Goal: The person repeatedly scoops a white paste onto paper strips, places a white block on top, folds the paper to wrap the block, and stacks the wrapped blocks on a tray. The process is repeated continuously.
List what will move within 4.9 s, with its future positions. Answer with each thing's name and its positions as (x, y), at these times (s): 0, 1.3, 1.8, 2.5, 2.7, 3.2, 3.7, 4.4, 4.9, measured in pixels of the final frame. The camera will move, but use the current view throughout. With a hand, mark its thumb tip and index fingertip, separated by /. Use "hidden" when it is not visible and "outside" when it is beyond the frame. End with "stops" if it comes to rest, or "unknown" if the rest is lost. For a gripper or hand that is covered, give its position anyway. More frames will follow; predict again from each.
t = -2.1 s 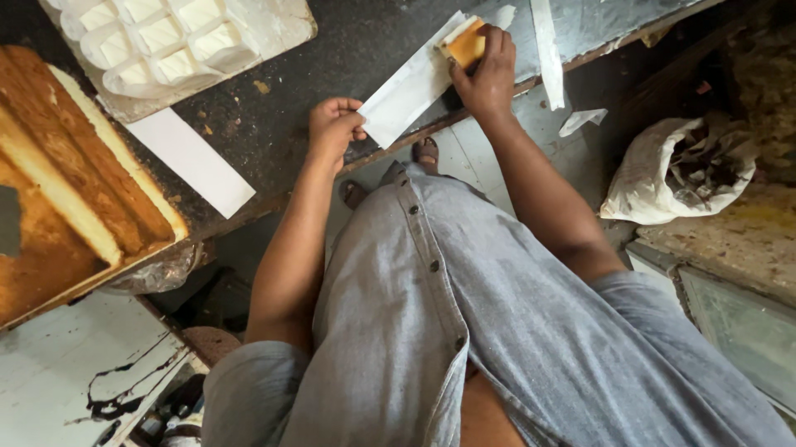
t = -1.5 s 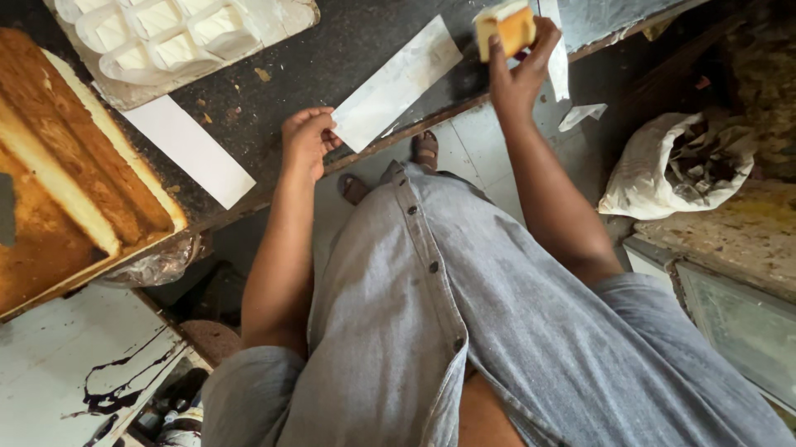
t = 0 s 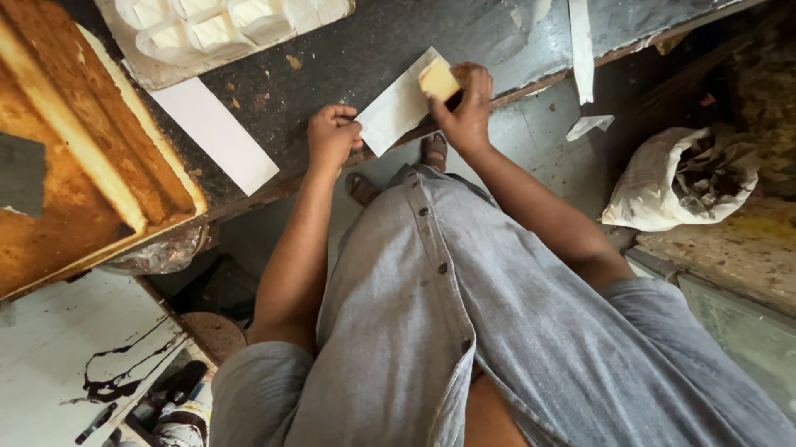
cream-topped cake piece: (439, 82) (402, 95) (405, 95) (414, 87) (415, 86) (422, 89) (423, 94) (432, 95) (431, 88)
white paper strip: (396, 107) (387, 104) (392, 100) (400, 96) (407, 93) (419, 94) (420, 92) (427, 93) (426, 85)
left hand: (358, 124)/(354, 112) (369, 119)/(353, 96) (377, 117)/(352, 86) (387, 99)/(375, 87) (394, 102)/(392, 49) (410, 105)/(422, 69) (411, 110)/(421, 77) (430, 119)/(435, 93) (416, 139)/(413, 105)
right hand: (430, 96)/(454, 72) (404, 118)/(411, 69) (406, 124)/(428, 70) (423, 114)/(429, 112) (425, 114)/(431, 111) (432, 118)/(450, 61) (442, 104)/(428, 73) (476, 122)/(465, 84) (434, 118)/(434, 53)

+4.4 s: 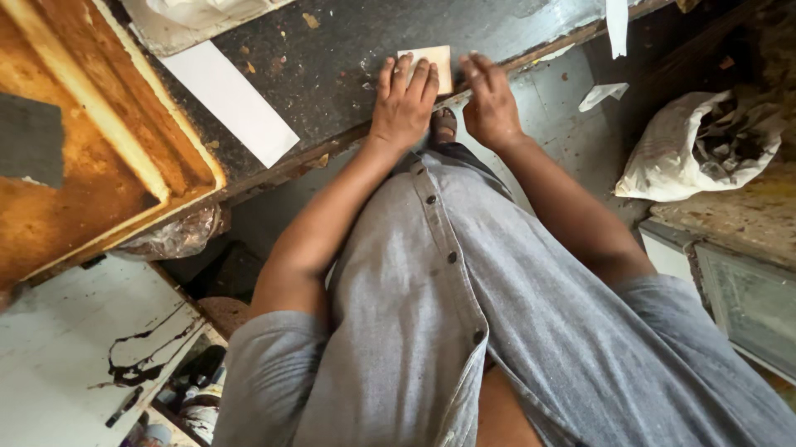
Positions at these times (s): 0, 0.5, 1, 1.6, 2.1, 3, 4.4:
cream-topped cake piece: (429, 71) (428, 63) (440, 23) outside outside hidden hidden
white paper strip: (424, 68) (423, 60) (435, 10) outside outside hidden hidden
left hand: (428, 97)/(432, 68) (414, 118)/(410, 81) (419, 46)/(405, 27) outside outside (327, 169)/(299, 159) (334, 131)/(312, 113)
right hand: (476, 98)/(464, 57) (432, 95)/(430, 24) (464, 30)/(424, 13) outside outside (350, 121)/(329, 105) (308, 69)/(326, 60)

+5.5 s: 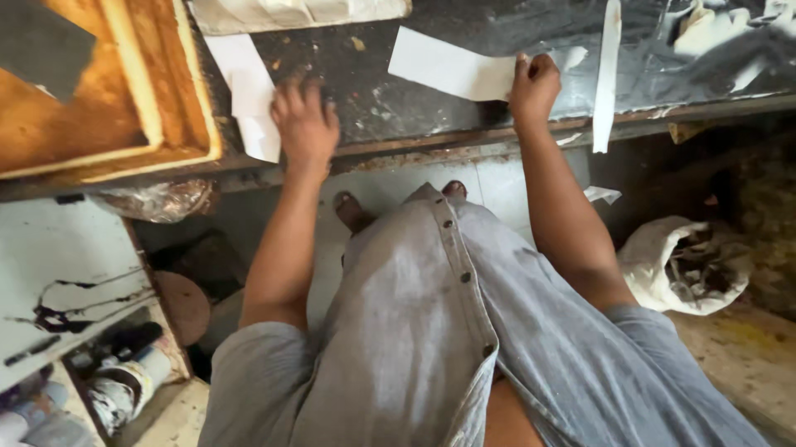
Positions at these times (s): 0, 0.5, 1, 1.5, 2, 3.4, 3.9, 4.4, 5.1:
white paper strip: (453, 67) (449, 116) (422, 92) (413, 102) (425, 108) (412, 38) (459, 72) (503, 57) (482, 84)
metal palette knife: (607, 75) (607, 75) (607, 75) (607, 75) (607, 75) (652, 87) (735, 106) (625, 119) (682, 118)
white paper strip: hidden (286, 106) (272, 64) (270, 53) (258, 53) stops
tray of wrapped cakes: (298, 12) (298, 12) (324, 1) (322, 3) outside stops
left hand: (332, 108)/(314, 81) (308, 113)/(294, 97) (317, 88)/(287, 60) (315, 69)/(282, 45) (375, 96)/(348, 61) (402, 51)/(394, 18) (439, 81)/(439, 60) (495, 61)/(495, 32) (469, 83)/(467, 53)
right hand: (520, 58)/(526, 77) (503, 61)/(512, 58) (427, 1)/(429, 6) (426, 9)/(430, 5) (466, 7)/(467, 4) (579, 130)/(589, 132) (672, 126)/(673, 123) (624, 148)/(616, 131) (656, 171)/(661, 159)

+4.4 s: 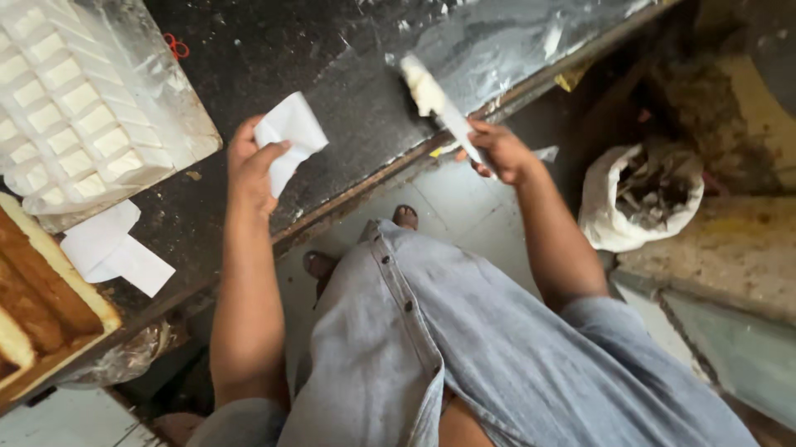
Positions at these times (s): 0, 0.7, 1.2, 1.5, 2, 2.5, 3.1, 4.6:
white paper strip: (290, 137) (304, 153) (331, 127) (335, 129) (328, 123) (335, 118) (335, 125) (343, 122)
metal palette knife: (448, 114) (494, 90) (395, 128) (370, 156) (363, 117) (291, 182) (309, 148) (399, 99)
left hand: (285, 144)/(273, 117) (293, 158)/(278, 133) (303, 166)/(286, 150) (307, 170)/(276, 142) (298, 178)/(283, 160) (292, 179)/(277, 164) (290, 180)/(283, 165) (294, 132)/(278, 105)
right hand: (473, 131)/(462, 117) (513, 137)/(513, 122) (434, 175)/(426, 154) (402, 189)/(401, 166) (408, 155)/(398, 134) (350, 208)/(341, 187) (366, 180)/(361, 160) unknown

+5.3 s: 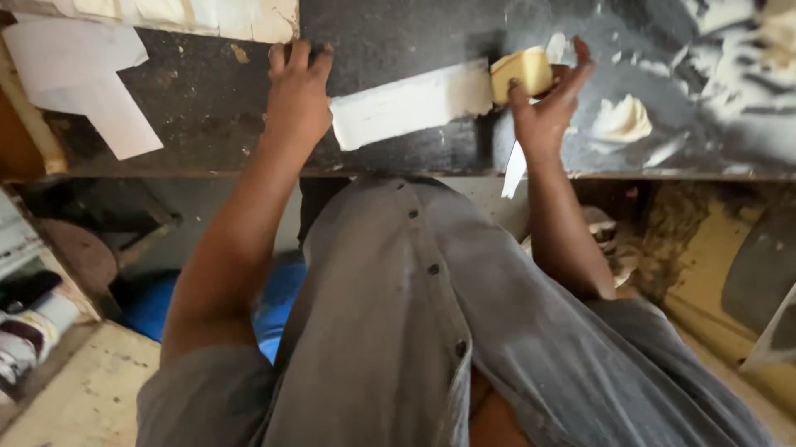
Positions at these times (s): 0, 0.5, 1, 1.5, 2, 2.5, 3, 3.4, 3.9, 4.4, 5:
white paper strip: (412, 104) (412, 104) (412, 104) (377, 115) (370, 124) (353, 115) (350, 121) (334, 136) (309, 150) (243, 20) (186, 32)
cream-topped cake piece: (521, 75) (456, 128) (413, 132) (402, 136) (383, 143) (350, 135) (343, 141) (316, 159) (297, 165) (232, 28) (187, 31)
left hand: (320, 97)/(328, 51) (306, 105)/(316, 64) (306, 100)/(316, 62) (307, 100)/(317, 63) (308, 98)/(319, 64) (313, 107)/(317, 61) (319, 106)/(320, 65) (302, 108)/(298, 85) (300, 142)/(290, 121) (273, 67)/(245, 29) (240, 79)/(251, 63)
right hand: (520, 83)/(583, 38) (475, 117)/(528, 90) (412, 128)/(453, 108) (402, 131)/(450, 106) (409, 133)/(432, 114) (356, 134)/(396, 102) (358, 138)/(393, 118) (346, 154)/(371, 131) (331, 156)/(352, 111) (291, 50)/outside (270, 54)/(286, 3)

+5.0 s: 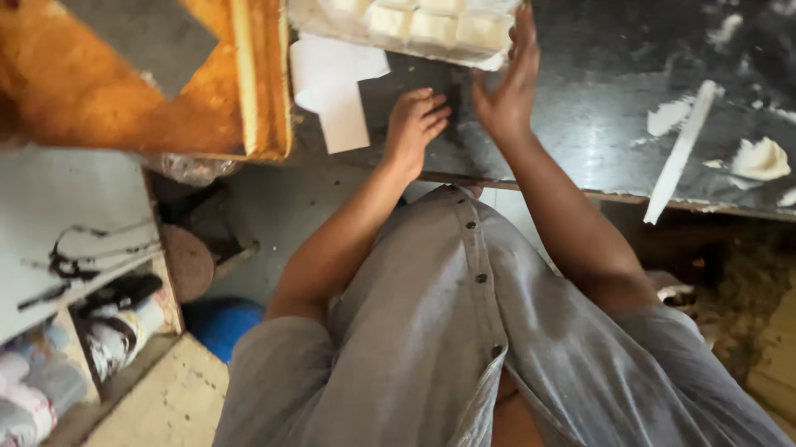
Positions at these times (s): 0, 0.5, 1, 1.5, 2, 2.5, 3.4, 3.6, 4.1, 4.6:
metal palette knife: (680, 151) (680, 151) (680, 151) (680, 151) (680, 151) (680, 151) (751, 161) (765, 173) (589, 202) (569, 175)
white paper strip: (338, 63) (350, 59) (416, 122) (406, 165) (377, 177) (399, 197) (610, 138) (614, 136) (651, 145) (717, 140)
white paper strip: hidden hidden hidden (399, 78) (423, 87) (391, 55) outside outside hidden hidden
left hand: (428, 95)/(433, 85) (339, 71)/(337, 63) (403, 108)/(393, 109) (413, 129)/(402, 129) (386, 166)/(380, 163) (388, 225)/(405, 199) (529, 133)/(536, 133) (526, 131)/(540, 127) (549, 130)/(575, 120) (617, 115)/(646, 106)
right hand: (471, 74)/(515, 31) (437, 129)/(450, 80) (440, 126)/(474, 79) (435, 131)/(438, 94) (450, 54)/(465, 37) (409, 83)/(381, 27) (704, 212)/(723, 193) (717, 209)/(760, 180) (586, 229)/(574, 188) (560, 218)/(561, 208)

